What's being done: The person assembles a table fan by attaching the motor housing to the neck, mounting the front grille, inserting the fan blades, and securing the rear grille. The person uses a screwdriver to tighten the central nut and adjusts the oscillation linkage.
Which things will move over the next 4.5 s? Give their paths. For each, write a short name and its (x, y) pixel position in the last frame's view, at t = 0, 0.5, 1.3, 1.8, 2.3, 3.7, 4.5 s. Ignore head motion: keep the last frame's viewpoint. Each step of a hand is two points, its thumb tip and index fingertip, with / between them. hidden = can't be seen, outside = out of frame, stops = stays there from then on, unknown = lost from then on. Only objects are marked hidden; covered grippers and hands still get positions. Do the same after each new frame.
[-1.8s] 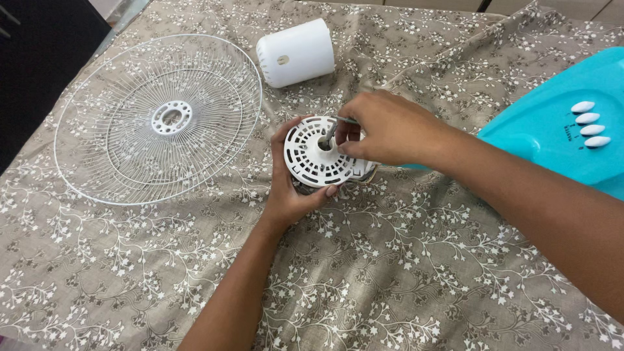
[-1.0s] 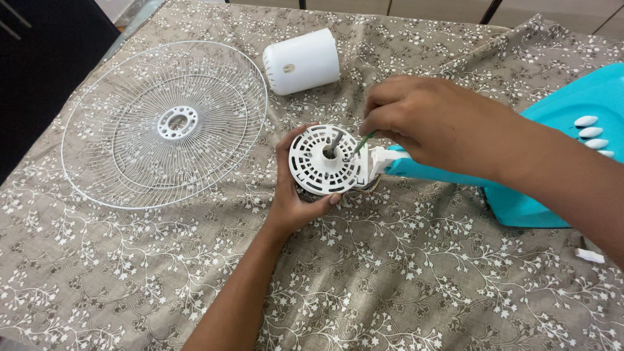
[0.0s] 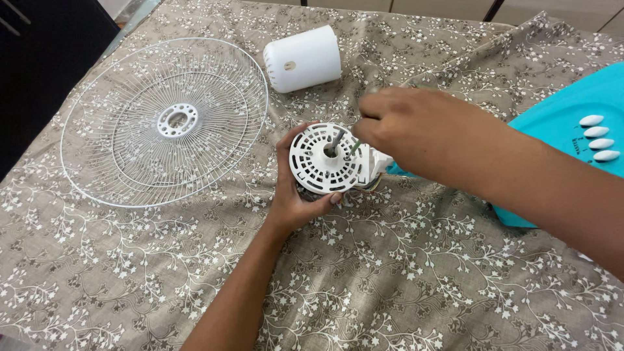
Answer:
right hand: (389, 139)/(379, 133) (384, 140)/(374, 128) (351, 145)/(381, 128) (386, 137)/(376, 131) (374, 150)/(364, 113) (356, 149)/(385, 134) (365, 153)/(391, 137)

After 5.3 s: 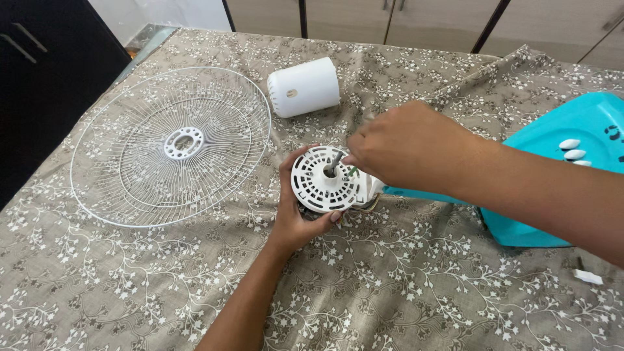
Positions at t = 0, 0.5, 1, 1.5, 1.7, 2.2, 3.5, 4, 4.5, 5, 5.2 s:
turquoise table fan body with motor: (456, 198) (459, 199) (458, 198) (457, 198) (461, 191) (462, 190) (468, 191) (479, 183) (474, 187) (471, 174) (465, 174)
green screwdriver: (355, 169) (361, 165) (363, 164) (361, 165) (357, 169) (355, 171) (362, 173) (485, 281) (508, 296) stops
left hand: (341, 214)/(306, 148) (342, 213)/(308, 147) (343, 213)/(307, 147) (343, 212)/(307, 146) (343, 213)/(308, 147) (343, 212)/(308, 146) (344, 215)/(309, 147) (341, 210)/(304, 145) (344, 216)/(305, 145) (316, 175)/(306, 135) (326, 177)/(313, 134)
right hand: (354, 166)/(373, 152) (381, 164)/(373, 150) (382, 161)/(370, 146) (379, 168)/(366, 144) (362, 173)/(378, 151) (357, 175)/(375, 155) (360, 168)/(390, 164) (472, 281)/(491, 275) (409, 250)/(397, 227) (404, 177)/(391, 163) (402, 176)/(389, 161)

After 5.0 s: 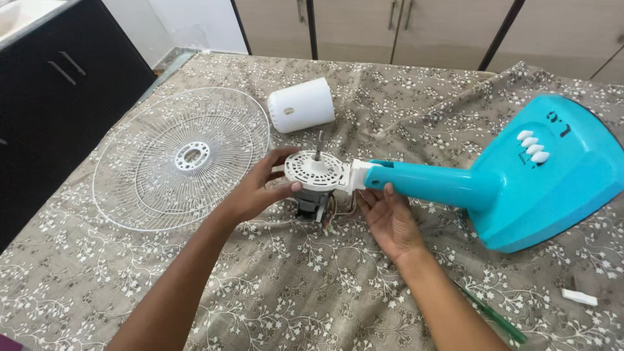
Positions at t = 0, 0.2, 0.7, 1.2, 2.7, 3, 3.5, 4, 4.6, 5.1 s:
turquoise table fan body with motor: (449, 186) (444, 186) (448, 177) (443, 153) (477, 167) (463, 161) (469, 168) (471, 170) (475, 168) (489, 165)
white plastic motor cover: (301, 105) (301, 105) (301, 105) (301, 105) (278, 131) (240, 234) (252, 225) (260, 244) (270, 228) (255, 234)
left hand: (301, 186)/(296, 150) (312, 189)/(303, 149) (312, 175)/(306, 134) (314, 143)/(316, 138) (271, 149)/(251, 112) (233, 233)/(224, 205) (260, 251)/(219, 217) (258, 280)/(228, 225) (278, 270)/(234, 215) (264, 277)/(218, 220)
right hand: (386, 189)/(376, 176) (384, 188)/(374, 174) (392, 177)/(378, 166) (392, 170)/(385, 156) (399, 164)/(367, 154) (402, 160)/(366, 162) (404, 167)/(372, 165) (403, 163)/(374, 171) (409, 165)/(377, 177) (384, 185)/(364, 190)

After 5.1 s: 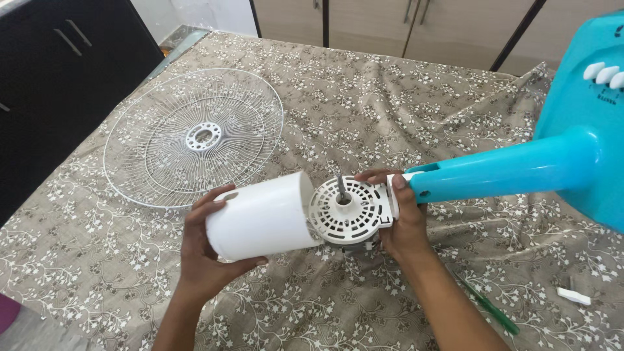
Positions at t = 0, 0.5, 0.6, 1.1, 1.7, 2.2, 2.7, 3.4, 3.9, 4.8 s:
turquoise table fan body with motor: (507, 169) (517, 179) (519, 189) (486, 182) (500, 189) (520, 201) (558, 191) (523, 189) (484, 163) (470, 189)
white plastic motor cover: (261, 217) (247, 217) (267, 231) (280, 237) (296, 240) (300, 248) (319, 256) (310, 258) (313, 265) (307, 272)
left hand: (267, 261)/(226, 201) (264, 256)/(203, 213) (275, 262)/(223, 224) (292, 266)/(242, 229) (309, 283)/(265, 225) (301, 287)/(269, 228) (325, 302)/(288, 233) (318, 305)/(290, 233) (331, 303)/(292, 234) (326, 292)/(289, 227)
right hand: (396, 179)/(374, 183) (440, 157)/(407, 168) (443, 152)/(413, 168) (419, 157)/(394, 162) (446, 161)/(403, 168) (479, 158)/(425, 162) (514, 142)/(438, 145) (451, 172)/(395, 182) (391, 188)/(359, 186) (477, 205)/(422, 171)

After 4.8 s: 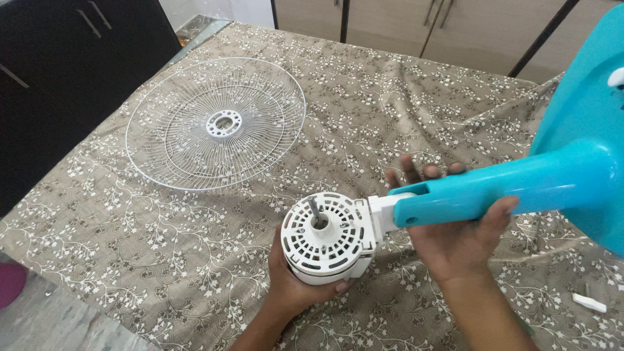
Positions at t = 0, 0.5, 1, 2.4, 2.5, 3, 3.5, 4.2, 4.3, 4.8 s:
turquoise table fan body with motor: (502, 187) (501, 167) (512, 154) (482, 168) (478, 165) (486, 172) (514, 166) (503, 169) (497, 169) (505, 165)
white plastic motor cover: (327, 261) (336, 242) (353, 225) (349, 218) (347, 215) (343, 210) (361, 210) (370, 217) (369, 219) (376, 215)
left hand: (345, 283)/(308, 217) (352, 254)/(304, 186) (365, 237)/(322, 167) (369, 247)/(345, 178) (371, 246)/(342, 171) (334, 252)/(332, 186) (353, 249)/(340, 176) (359, 254)/(351, 183) (361, 254)/(351, 182) (369, 251)/(349, 179)
right hand: (510, 203)/(451, 167) (509, 166)/(478, 148) (513, 147)/(479, 131) (383, 250)/(357, 150) (380, 251)/(352, 154) (383, 258)/(359, 148) (426, 255)/(408, 159) (424, 266)/(407, 172) (418, 265)/(403, 172) (436, 258)/(415, 164)

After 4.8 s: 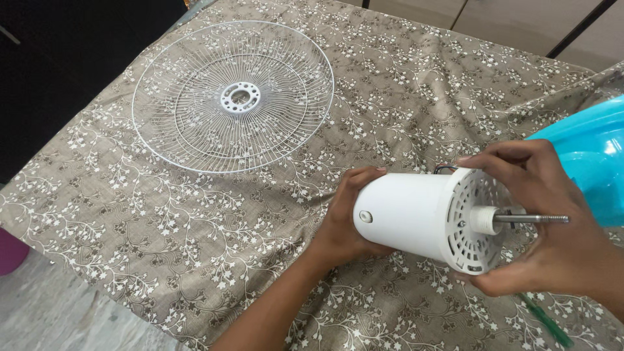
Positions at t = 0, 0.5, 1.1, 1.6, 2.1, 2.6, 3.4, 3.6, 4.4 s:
turquoise table fan body with motor: (582, 174) (578, 174) (573, 175) (574, 190) (580, 181) (570, 174) (592, 210) (601, 223) (570, 239)
white plastic motor cover: (409, 215) (405, 209) (394, 205) (387, 202) (387, 198) (385, 184) (385, 189) (381, 187) (373, 187)
left hand: (397, 252)/(382, 173) (395, 244)/(383, 170) (393, 250)/(380, 167) (395, 248)/(378, 166) (386, 237)/(375, 166) (366, 204)/(379, 178) (353, 196)/(380, 187) (345, 195)/(382, 189) (332, 188)/(381, 185)
right hand: (478, 270)/(467, 164) (462, 269)/(460, 167) (451, 263)/(444, 153) (425, 256)/(436, 152) (450, 258)/(441, 131) (419, 216)/(449, 134) (454, 214)/(453, 154) (454, 214)/(469, 164) (424, 223)/(433, 140)

